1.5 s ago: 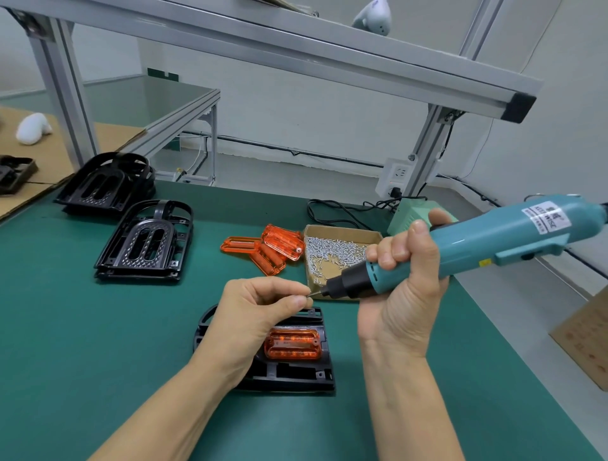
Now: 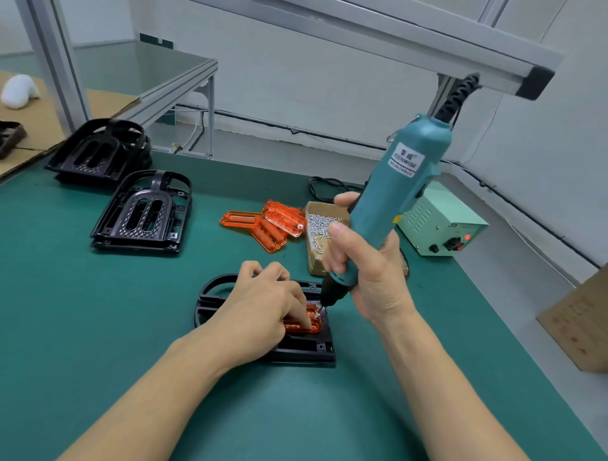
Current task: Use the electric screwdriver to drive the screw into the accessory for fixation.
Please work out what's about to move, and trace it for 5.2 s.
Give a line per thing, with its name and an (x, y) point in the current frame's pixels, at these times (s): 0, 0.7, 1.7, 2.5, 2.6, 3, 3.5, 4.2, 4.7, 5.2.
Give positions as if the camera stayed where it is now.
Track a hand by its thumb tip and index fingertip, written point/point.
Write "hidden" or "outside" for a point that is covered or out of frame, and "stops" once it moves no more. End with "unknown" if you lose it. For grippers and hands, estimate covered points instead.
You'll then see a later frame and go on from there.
teal electric screwdriver: (385, 200) (400, 209) (384, 201) (494, 240) (496, 241) (473, 244) (484, 239) (481, 211) (470, 202) (464, 204)
left hand: (275, 305)/(319, 317) (275, 306)/(319, 320) (276, 306)/(314, 323) (335, 243)/(339, 248) (327, 245)/(330, 249) (328, 241)/(333, 243) (326, 236)/(330, 238) (295, 258)/(300, 250) (292, 262)/(299, 248) (294, 264)/(301, 253)
right hand: (327, 225)/(331, 202) (330, 237)/(348, 225) (320, 237)/(320, 207) (442, 215)/(459, 212) (447, 217)/(462, 214) (438, 218)/(457, 215) (436, 219)/(454, 214) (441, 187)/(450, 181) (436, 177)/(439, 168) (425, 181)/(432, 171)

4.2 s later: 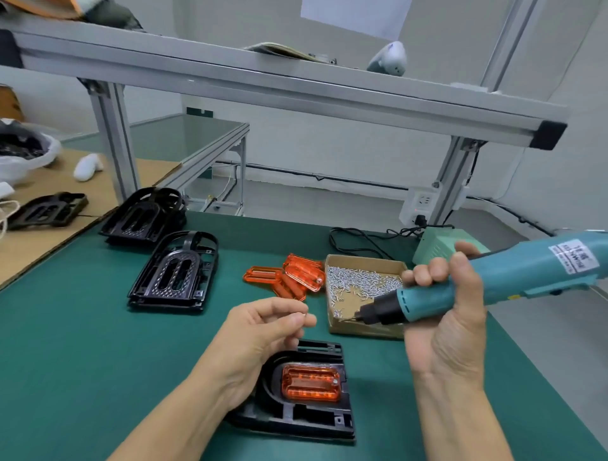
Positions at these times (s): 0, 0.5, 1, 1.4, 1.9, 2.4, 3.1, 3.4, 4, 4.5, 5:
teal electric screwdriver: (494, 278) (478, 272) (472, 273) (468, 282) (471, 280) (470, 272) (451, 264) (386, 265) (350, 260) (300, 248) (361, 255)
small silver screw: (306, 315) (302, 314) (305, 319) (309, 324) (304, 315) (305, 320) (297, 334) (281, 378) (276, 377) (273, 375) (271, 373)
left hand: (307, 324)/(312, 315) (303, 329)/(311, 313) (305, 331)/(313, 318) (312, 333)/(318, 323) (303, 328)/(312, 313) (306, 332)/(312, 321) (274, 315)/(278, 289) (277, 353)/(284, 328) (277, 358)/(285, 326) (276, 356)/(287, 329) (280, 350)/(286, 327)
right hand: (449, 252)/(458, 246) (440, 246)/(443, 236) (430, 248)/(436, 240) (435, 259)/(442, 253) (434, 254)/(442, 247) (422, 250)/(430, 236) (405, 247)/(411, 237) (330, 271)/(339, 254) (301, 275)/(304, 261) (255, 282)/(252, 265) (301, 273)/(307, 256)

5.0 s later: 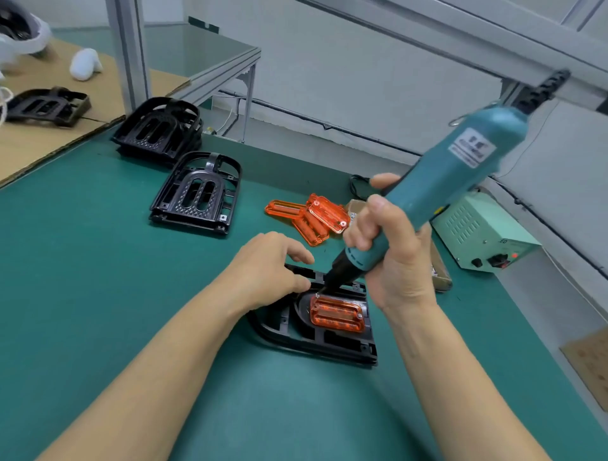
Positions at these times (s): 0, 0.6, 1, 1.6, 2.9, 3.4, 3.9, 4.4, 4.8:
teal electric screwdriver: (432, 190) (519, 193) (549, 187) (569, 180) (565, 183) (556, 192) (477, 191) (407, 186) (389, 181)
small silver screw: (316, 296) (337, 277) (339, 265) (346, 256) (348, 262) (345, 268) (329, 291) (319, 300) hidden
left hand: (311, 280)/(317, 260) (336, 283)/(345, 279) (337, 270)/(345, 266) (340, 264)/(347, 252) (349, 265)/(354, 247) (346, 270)/(350, 248) (304, 259)/(315, 238) (303, 286)/(317, 264) (304, 287)/(319, 265)
right hand: (361, 202)/(369, 185) (429, 187)/(439, 176) (461, 175)/(472, 164) (485, 168)/(497, 157) (480, 172)/(490, 157) (474, 183)/(478, 168) (405, 191)/(414, 178) (349, 204)/(351, 190) (329, 207)/(331, 186)

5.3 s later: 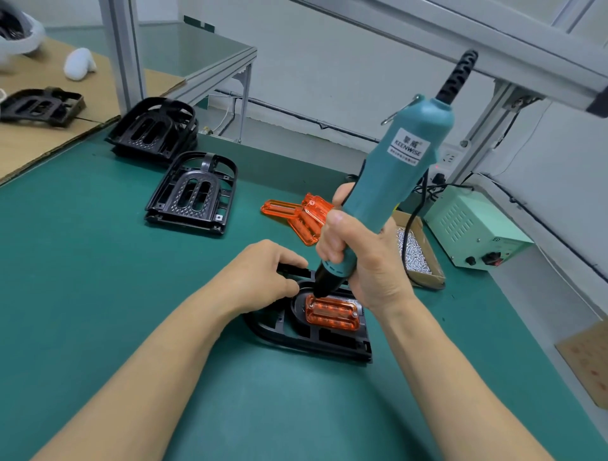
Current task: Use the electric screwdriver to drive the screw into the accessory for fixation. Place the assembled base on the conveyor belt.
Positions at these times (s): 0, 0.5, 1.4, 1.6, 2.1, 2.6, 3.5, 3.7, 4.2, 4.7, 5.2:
teal electric screwdriver: hidden (541, 178) (511, 338) (509, 338) (508, 344) (595, 418) stops
black plastic base with orange insert: (310, 316) (310, 316) (310, 316) (310, 316) (310, 316) (310, 316) (292, 294) (265, 272) (89, 236) outside outside
left hand: (295, 285)/(311, 261) (293, 284)/(311, 261) (293, 287)/(312, 266) (291, 288)/(312, 267) (305, 283)/(312, 264) (307, 347)/(290, 238) (252, 300)/(217, 227) (214, 273)/(187, 222) (91, 231)/outside outside outside
right hand: (323, 215)/(334, 204) (473, 164)/(468, 170) (468, 317)/(493, 335) (456, 309)/(489, 327) (466, 314)/(487, 319) (422, 278)/(425, 244) (313, 271)/(309, 254) (291, 256)/(287, 242) (136, 223)/(132, 205) outside outside

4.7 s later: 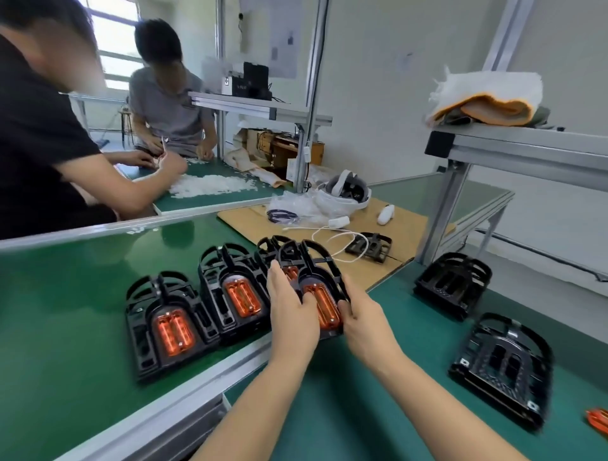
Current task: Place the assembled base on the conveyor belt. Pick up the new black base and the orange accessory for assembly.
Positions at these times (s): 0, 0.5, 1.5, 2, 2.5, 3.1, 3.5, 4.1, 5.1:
black plastic base with orange insert: (313, 293) (291, 266) (294, 272) (296, 274) (292, 269) (292, 269) (292, 269) (292, 269) hidden
black plastic base: (503, 366) (503, 366) (503, 366) (503, 366) (503, 366) (503, 366) (503, 366) outside outside
left hand: (305, 287)/(272, 253) (292, 263)/(255, 235) (302, 267)/(274, 233) (306, 268)/(277, 234) (353, 287)/(347, 253) (465, 348)/(457, 315) (476, 356)/(454, 330) (606, 444)/outside outside
right hand: (340, 303)/(328, 283) (320, 275)/(308, 253) (313, 270)/(317, 252) (312, 273)/(325, 254) (373, 305)/(383, 272) (518, 372)/(550, 342) (518, 388)/(555, 373) outside outside

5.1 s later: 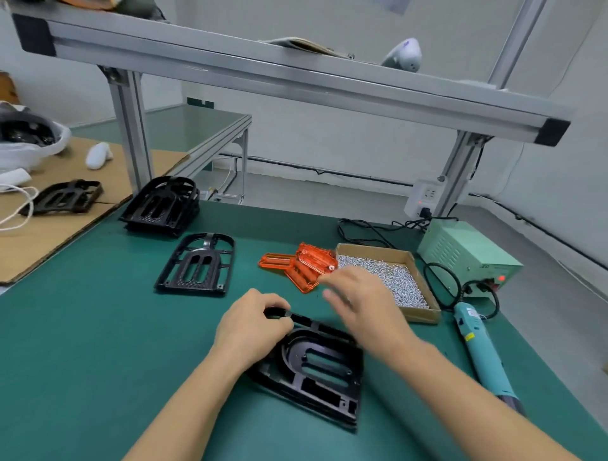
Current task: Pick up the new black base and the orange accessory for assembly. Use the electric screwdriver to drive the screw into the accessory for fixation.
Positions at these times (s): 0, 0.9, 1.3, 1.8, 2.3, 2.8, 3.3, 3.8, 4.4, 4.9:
teal electric screwdriver: (486, 359) (486, 359) (486, 359) (486, 359) (486, 359) (486, 359) (486, 359) (486, 359) (495, 367) (559, 298)
orange plastic accessory: (316, 259) (315, 261) (313, 286) (320, 364) (331, 364) (332, 367) (321, 366) (322, 366) stops
left hand: (288, 320)/(297, 310) (279, 309)/(283, 315) (276, 312)/(285, 315) (272, 313)/(281, 322) (268, 315)/(275, 324) (269, 317)/(274, 327) (269, 316)/(273, 326) (268, 316)/(272, 326) (273, 318)/(278, 327) (362, 273)/(368, 275)
right hand: (324, 290)/(319, 279) (326, 254)/(326, 259) (325, 284)/(326, 288) (318, 345)/(315, 341) (336, 343)/(327, 341) (329, 380)/(321, 346) (325, 382)/(320, 358) (333, 374)/(325, 349) (472, 374)/(493, 351) (503, 275)/(513, 271)

